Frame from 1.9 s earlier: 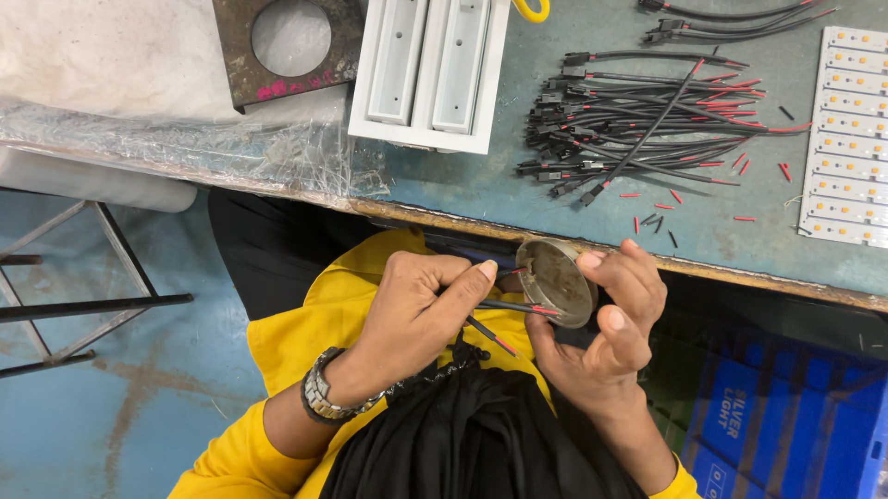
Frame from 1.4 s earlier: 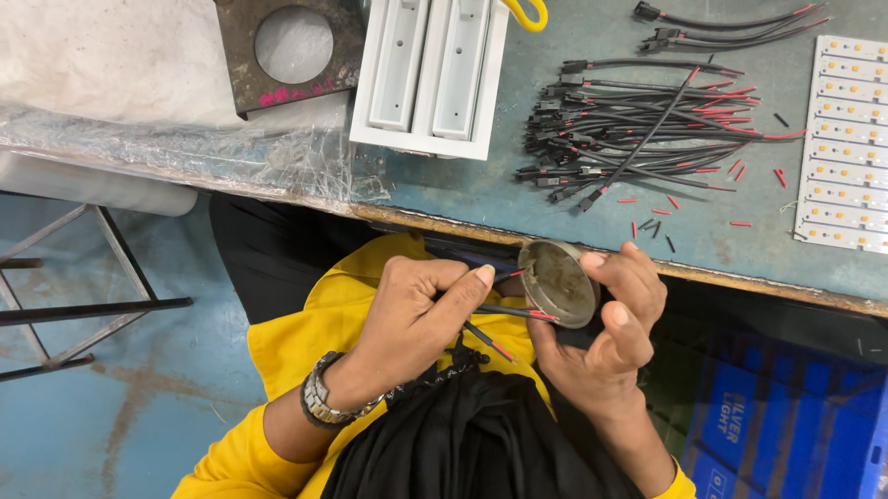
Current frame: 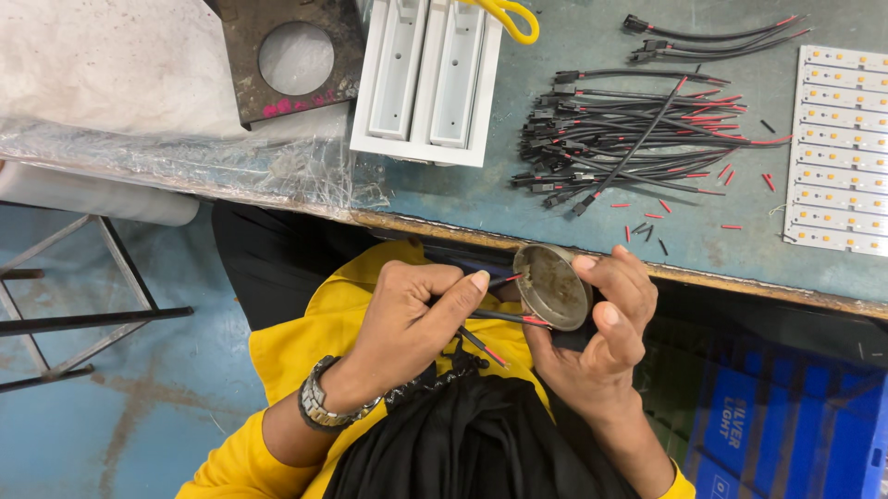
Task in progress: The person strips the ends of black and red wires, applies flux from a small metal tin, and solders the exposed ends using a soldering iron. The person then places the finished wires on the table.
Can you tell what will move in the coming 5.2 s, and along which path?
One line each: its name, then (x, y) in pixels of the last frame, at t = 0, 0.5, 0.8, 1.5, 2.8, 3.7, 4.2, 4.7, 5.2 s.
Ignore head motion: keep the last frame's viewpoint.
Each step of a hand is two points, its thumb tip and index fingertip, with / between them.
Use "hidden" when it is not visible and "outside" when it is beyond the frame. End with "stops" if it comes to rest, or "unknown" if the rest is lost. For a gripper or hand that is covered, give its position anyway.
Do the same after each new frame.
small round metal flux tin: (552, 287) (553, 287) (565, 284) (552, 283) (551, 283) (558, 275) stops
small bunch of black and red wires: (476, 310) (477, 314) (457, 304) (459, 308) (450, 300) stops
left hand: (481, 277)/(436, 314) (482, 282)/(438, 319) (462, 272)/(426, 314) (463, 279)/(424, 313) (456, 268)/(413, 301) (458, 273)/(415, 301) (458, 276)/(420, 306) (457, 275)/(419, 305) (459, 270)/(421, 299)
right hand: (531, 298)/(597, 307) (534, 297)/(599, 307) (542, 295)/(629, 297) (527, 305)/(617, 291) (528, 301)/(616, 289) (530, 306)/(642, 265) (529, 306)/(648, 251) stops

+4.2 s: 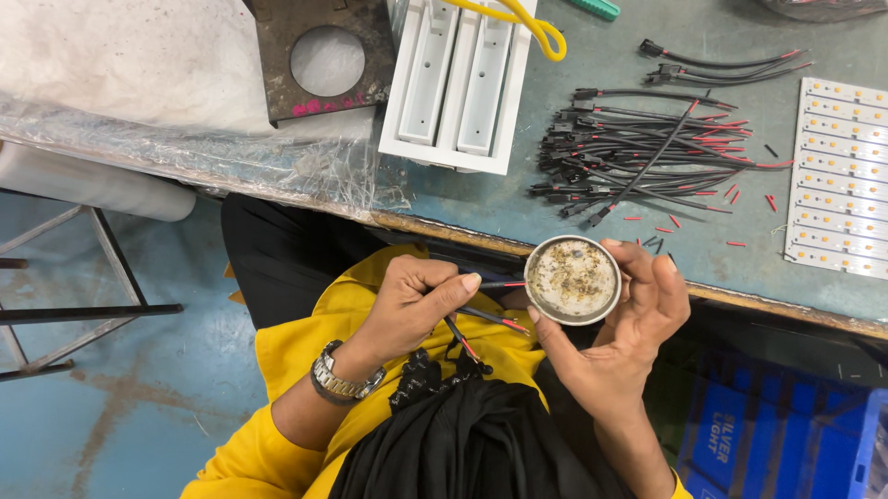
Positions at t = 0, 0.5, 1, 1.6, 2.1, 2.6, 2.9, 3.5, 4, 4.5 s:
small round metal flux tin: (573, 280) (574, 280) (575, 279) (580, 273) (581, 273) (590, 274) (583, 267) (478, 187) (362, 95) (328, 55)
small bunch of black and red wires: (465, 306) (465, 305) (466, 302) (463, 279) (459, 281) (450, 264) (432, 250) (336, 242) (296, 256) (299, 264)
left hand: (471, 280)/(431, 308) (470, 279)/(430, 307) (472, 274)/(432, 301) (461, 255)/(431, 294) (468, 263)/(429, 302) (461, 249)/(420, 288) (443, 246)/(415, 280) (367, 251)/(363, 261) (323, 260)/(327, 258) (321, 262)/(324, 263)
right hand: (539, 311)/(661, 259) (539, 312)/(666, 260) (541, 310)/(666, 257) (546, 304)/(671, 248) (548, 305)/(672, 252) (556, 308)/(686, 259) (549, 299)/(679, 249) (476, 234)/(566, 137) (391, 152)/(397, 16) (421, 50)/outside

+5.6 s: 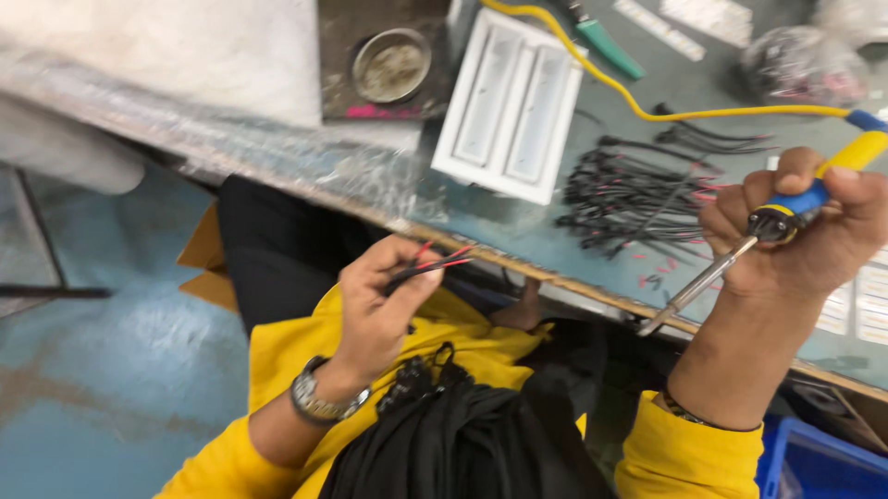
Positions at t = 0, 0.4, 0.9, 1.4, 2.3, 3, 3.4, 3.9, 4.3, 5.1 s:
small bunch of black and red wires: (413, 270) (402, 268) (420, 268) (419, 283) (430, 286) (409, 284) (407, 282) (419, 286) (437, 245) (444, 229)
yellow and blue soldering iron: (788, 211) (774, 193) (742, 174) (856, 150) (705, 136) (684, 123) (684, 129) (753, 171) (673, 180) (659, 182)
left hand: (431, 273)/(430, 274) (422, 270)/(426, 265) (435, 268)/(436, 257) (431, 282)/(430, 273) (449, 276)/(446, 270) (428, 275)/(425, 267) (427, 275)/(423, 267) (439, 275)/(437, 262) (461, 247)/(454, 233) (482, 227)/(486, 223)
right hand: (836, 176)/(788, 200) (812, 157)/(778, 176) (777, 148)/(747, 159) outside (722, 133)/(714, 123) (689, 117)/(679, 110) (695, 121)/(682, 117) (805, 161)/(765, 164) (718, 164)/(675, 168) (692, 167)/(655, 168)

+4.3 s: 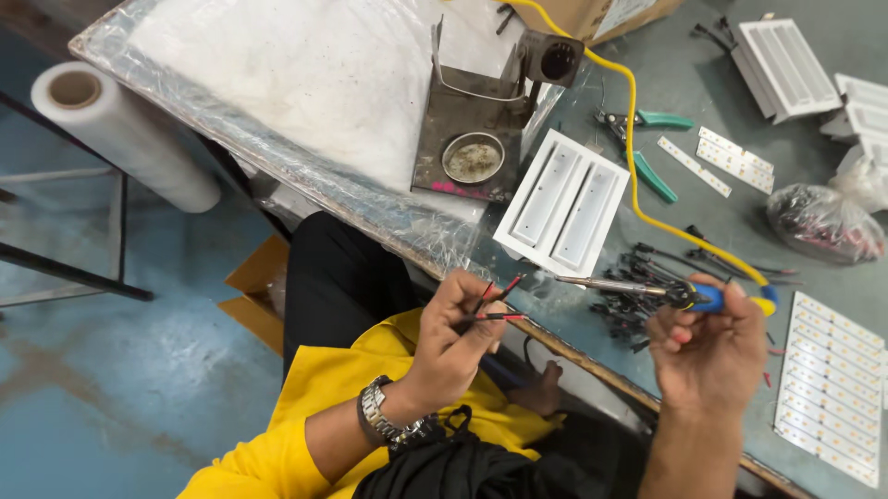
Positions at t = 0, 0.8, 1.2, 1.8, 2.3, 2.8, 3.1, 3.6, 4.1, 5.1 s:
small bunch of black and red wires: (477, 310) (486, 297) (495, 292) stops
yellow and blue soldering iron: (697, 297) (683, 296) stops
left hand: (498, 316)/(493, 303) (521, 302)/(524, 300) (531, 299)/(530, 294) (532, 297)/(532, 291) (531, 297)/(533, 293) (526, 291)/(534, 293) stops
right hand: (739, 291)/(699, 287) (715, 290)/(681, 284) (712, 289)/(678, 284) stops

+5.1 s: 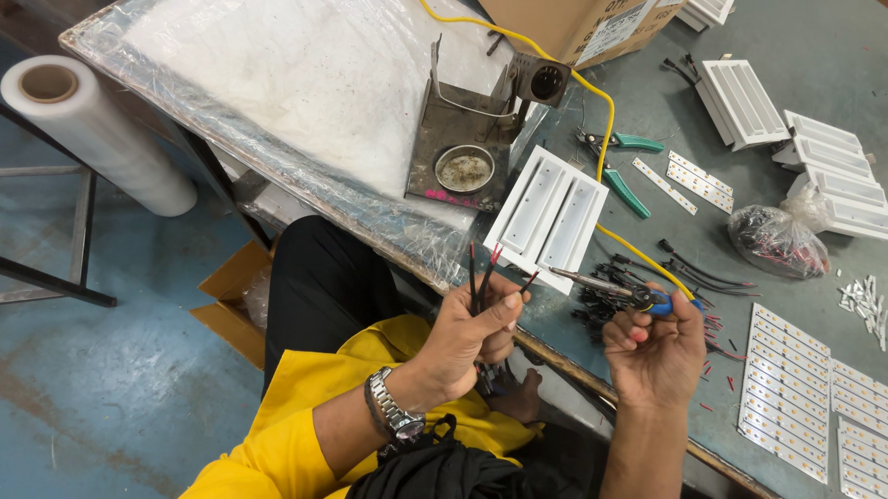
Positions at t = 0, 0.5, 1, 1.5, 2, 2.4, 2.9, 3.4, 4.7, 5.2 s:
small bunch of black and red wires: (480, 294) (457, 289) (421, 283) (434, 283) (437, 285) (453, 295) (461, 291) (463, 291) (470, 286) (470, 286)
yellow and blue soldering iron: (655, 302) (662, 307) (653, 305) (658, 300) (656, 314) (643, 317) stops
left hand: (512, 299)/(520, 301) (493, 289)/(492, 288) (460, 279)/(456, 283) (442, 284)/(444, 292) (452, 288)/(446, 296) (473, 299)/(467, 297) (483, 292)/(480, 289) (485, 292)/(482, 289) (484, 287)/(489, 303) (485, 287)/(489, 302)
right hand: (682, 296)/(653, 290) (694, 304)/(663, 293) (697, 315)/(663, 304) (692, 307)/(659, 303) (693, 315)/(659, 310) (677, 318)/(647, 306) (672, 319)/(642, 306) stops

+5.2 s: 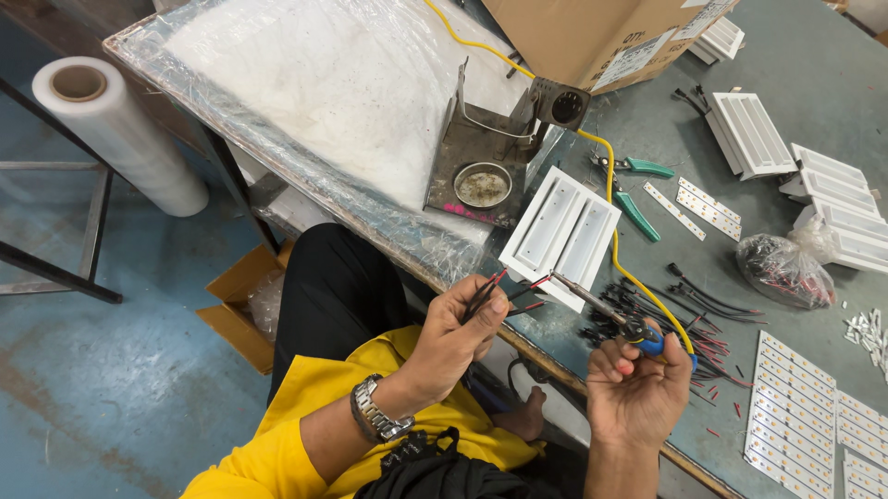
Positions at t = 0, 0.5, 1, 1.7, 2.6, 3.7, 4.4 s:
small bunch of black and red wires: (483, 299) (481, 298) (480, 299) (487, 303) (480, 299) (451, 292) (487, 304)
yellow and blue soldering iron: (648, 338) (654, 334) (652, 334) (648, 335) (667, 333) (655, 331) (656, 325)
left hand: (498, 301)/(501, 315) (493, 294)/(496, 314) (494, 299)/(495, 316) (505, 305)/(499, 318) (497, 303)/(495, 314) (469, 292)/(451, 313) (498, 301)/(504, 309)
right hand: (678, 339)/(650, 327) (684, 335)/(657, 328) (682, 336)/(656, 326) (678, 338)/(652, 325) (699, 333)/(672, 322) (695, 341)/(661, 330) (691, 328)/(661, 319)

